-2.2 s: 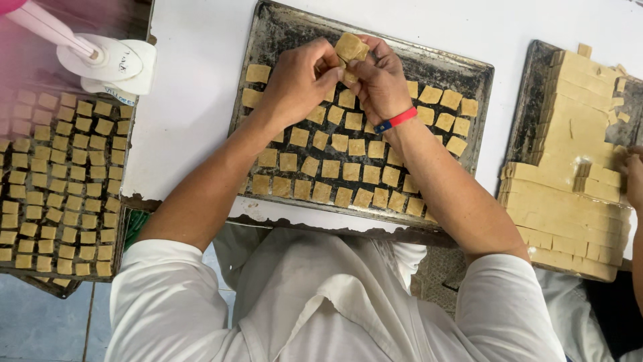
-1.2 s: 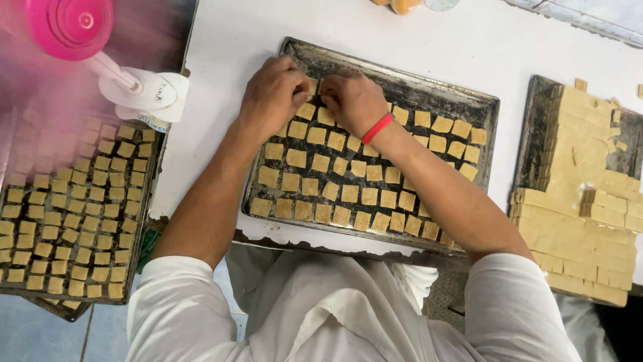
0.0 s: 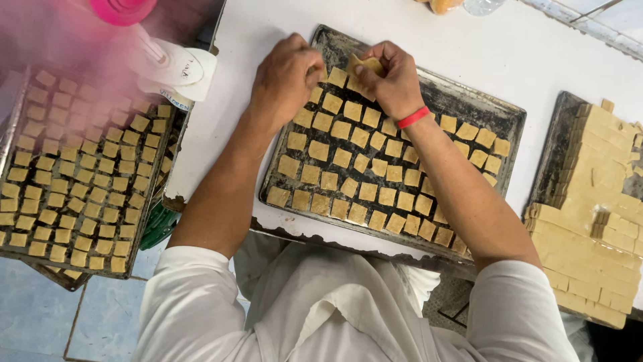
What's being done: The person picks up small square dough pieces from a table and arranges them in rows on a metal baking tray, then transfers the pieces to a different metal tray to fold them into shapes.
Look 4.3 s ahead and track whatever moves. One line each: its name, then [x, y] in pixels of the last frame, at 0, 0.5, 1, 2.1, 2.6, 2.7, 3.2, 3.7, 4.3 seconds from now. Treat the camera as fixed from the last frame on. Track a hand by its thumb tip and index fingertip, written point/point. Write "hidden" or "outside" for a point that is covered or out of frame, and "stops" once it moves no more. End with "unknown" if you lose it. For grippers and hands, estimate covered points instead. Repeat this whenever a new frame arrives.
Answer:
square dough piece: hidden [323, 40] hidden [335, 45] [328, 47] stops
small stack of dough squares: [366, 67] [357, 48] [373, 42] [367, 60] [364, 58] [365, 59] [368, 63] [362, 65] [362, 65]
left hand: [318, 73]/[315, 73] [320, 42]/[320, 39] [323, 40]/[328, 38] [331, 45]/[328, 40] [318, 63]/[322, 64] [318, 60]/[325, 62] [317, 44]/[317, 45] [315, 47]/[316, 46] [309, 45]/[309, 45]
right hand: [359, 68]/[362, 63] [351, 52]/[348, 45] [374, 44]/[363, 34] [365, 60]/[368, 31] [355, 86]/[360, 73] [356, 87]/[362, 73] [367, 69]/[374, 57] [384, 81]/[381, 72] [403, 107]/[411, 87]

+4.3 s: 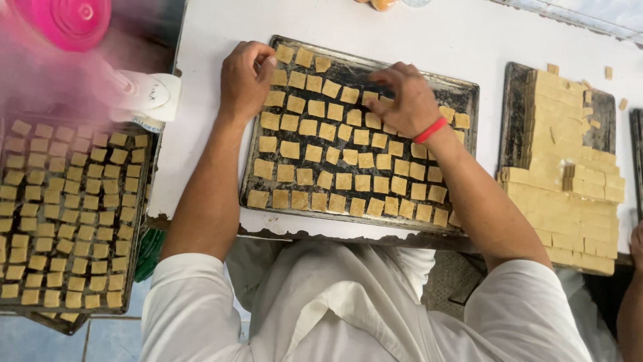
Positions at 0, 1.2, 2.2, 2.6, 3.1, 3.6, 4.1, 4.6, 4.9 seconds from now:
square dough pieces: hidden hidden hidden hidden [518, 189] [501, 160] [486, 132] [470, 105] [393, 50]
left hand: [273, 58]/[273, 59] [342, 75]/[341, 68] [340, 70]/[343, 62] [321, 64]/[327, 51] [249, 85]/[257, 76] [283, 90]/[281, 82] [283, 106]/[277, 100] [281, 74]/[280, 67] [377, 57]/[377, 52]
right hand: [371, 102]/[375, 82] [475, 183]/[479, 164] [474, 185]/[479, 167] [478, 189]/[480, 171] [546, 183]/[547, 171] [475, 142]/[473, 130] [470, 129]/[474, 127] [509, 120]/[511, 116] [428, 57]/[433, 57]

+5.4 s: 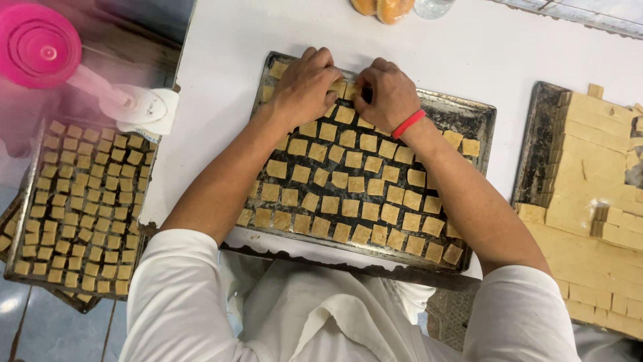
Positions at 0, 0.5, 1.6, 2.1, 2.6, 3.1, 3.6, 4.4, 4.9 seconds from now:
square dough pieces: hidden hidden hidden [515, 190] [505, 185] [513, 182] [383, 101] [387, 91] [387, 91]
left hand: [333, 100]/[334, 81] [285, 105]/[279, 91] [232, 97]/[233, 93] [314, 94]/[319, 89] [359, 127]/[364, 117] [355, 122]/[357, 112] [342, 85]/[340, 83] [364, 85]/[371, 77] [392, 116]/[394, 106]
right hand: [358, 99]/[363, 92] [382, 124]/[391, 115] [538, 195]/[540, 187] [528, 192]/[526, 191] [514, 187]/[516, 184] [523, 182]/[526, 176] [389, 99]/[390, 98] [414, 101]/[421, 83] [512, 192]/[513, 180]

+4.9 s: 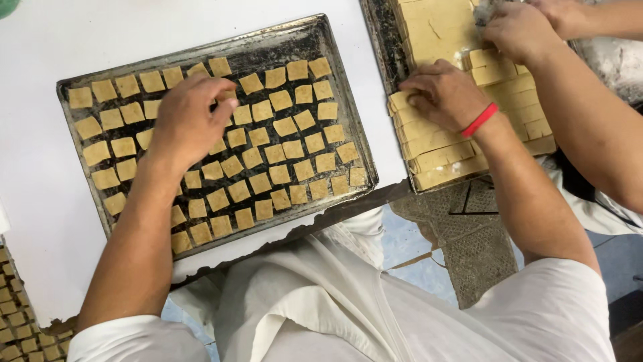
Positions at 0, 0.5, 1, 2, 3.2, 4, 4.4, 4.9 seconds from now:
square dough pieces: [400, 101] [402, 103] [396, 63] [270, 70] [263, 58] stops
square dough pieces: hidden hidden hidden hidden [394, 95] [283, 53] [296, 45] [284, 48]
left hand: [236, 101]/[232, 87] [259, 119]/[254, 106] [165, 115]/[163, 101] [240, 85]/[229, 60] [193, 128]/[186, 111] [250, 87]/[244, 74] [285, 59]/[273, 47] [156, 97]/[144, 81]
right hand: [410, 102]/[405, 87] [408, 96]/[407, 93] [399, 54]/[405, 58] [269, 77]/[269, 62] [402, 91]/[406, 87] [288, 43]/[284, 38] [306, 49]/[307, 38] [331, 106]/[326, 85]

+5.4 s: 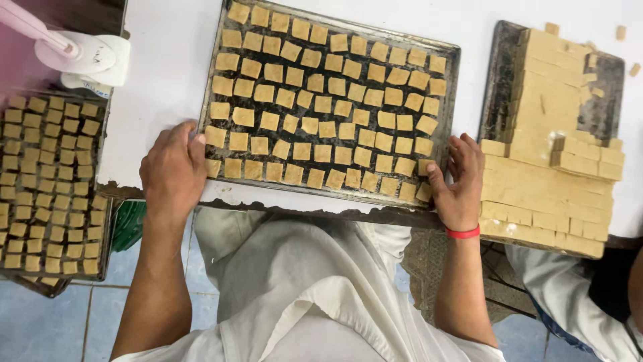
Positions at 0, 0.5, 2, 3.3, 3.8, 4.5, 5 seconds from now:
dark metal baking tray: [328, 105] [326, 120] [30, 250] outside stops
light rusty metal baking tray: hidden [332, 97] [332, 97] [332, 97] [327, 107] [323, 118] [323, 110]
small stack of dough squares: hidden hidden hidden hidden hidden [487, 162] [491, 135]
left hand: [201, 135]/[192, 122] [209, 146]/[206, 160] [15, 351]/[57, 344] [140, 198]/[114, 180] [197, 153]/[181, 118] [228, 154]/[213, 137] [226, 135]/[213, 115]
right hand: [433, 169]/[456, 141] [448, 156]/[468, 132] [137, 178]/[135, 183] [179, 206]/[150, 188] [400, 138]/[411, 113] [493, 166]/[491, 154] [497, 136]/[501, 133]

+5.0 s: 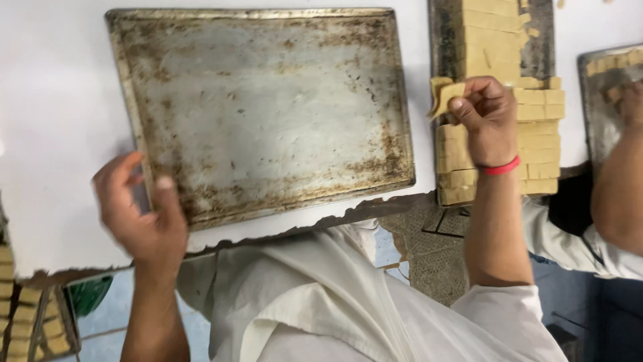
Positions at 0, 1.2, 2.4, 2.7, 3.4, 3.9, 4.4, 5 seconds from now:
light rusty metal baking tray: [266, 116] [266, 116] [266, 116] [266, 116] [266, 116] [291, 121] stops
small stack of dough squares: [446, 98] [231, 191] [206, 203] [229, 194] [242, 207] stops
left hand: [166, 173]/[143, 154] [201, 195]/[189, 172] [188, 225]/[172, 194] [208, 221]/[193, 192] [180, 222]/[135, 176] [118, 206]/[85, 171] [107, 187]/[85, 161] [115, 179]/[93, 160]
right hand: [452, 99]/[455, 94] [242, 203]/[234, 174] [222, 216]/[204, 189] [237, 207]/[227, 182] [371, 147]/[398, 111] [442, 115]/[463, 83] unknown

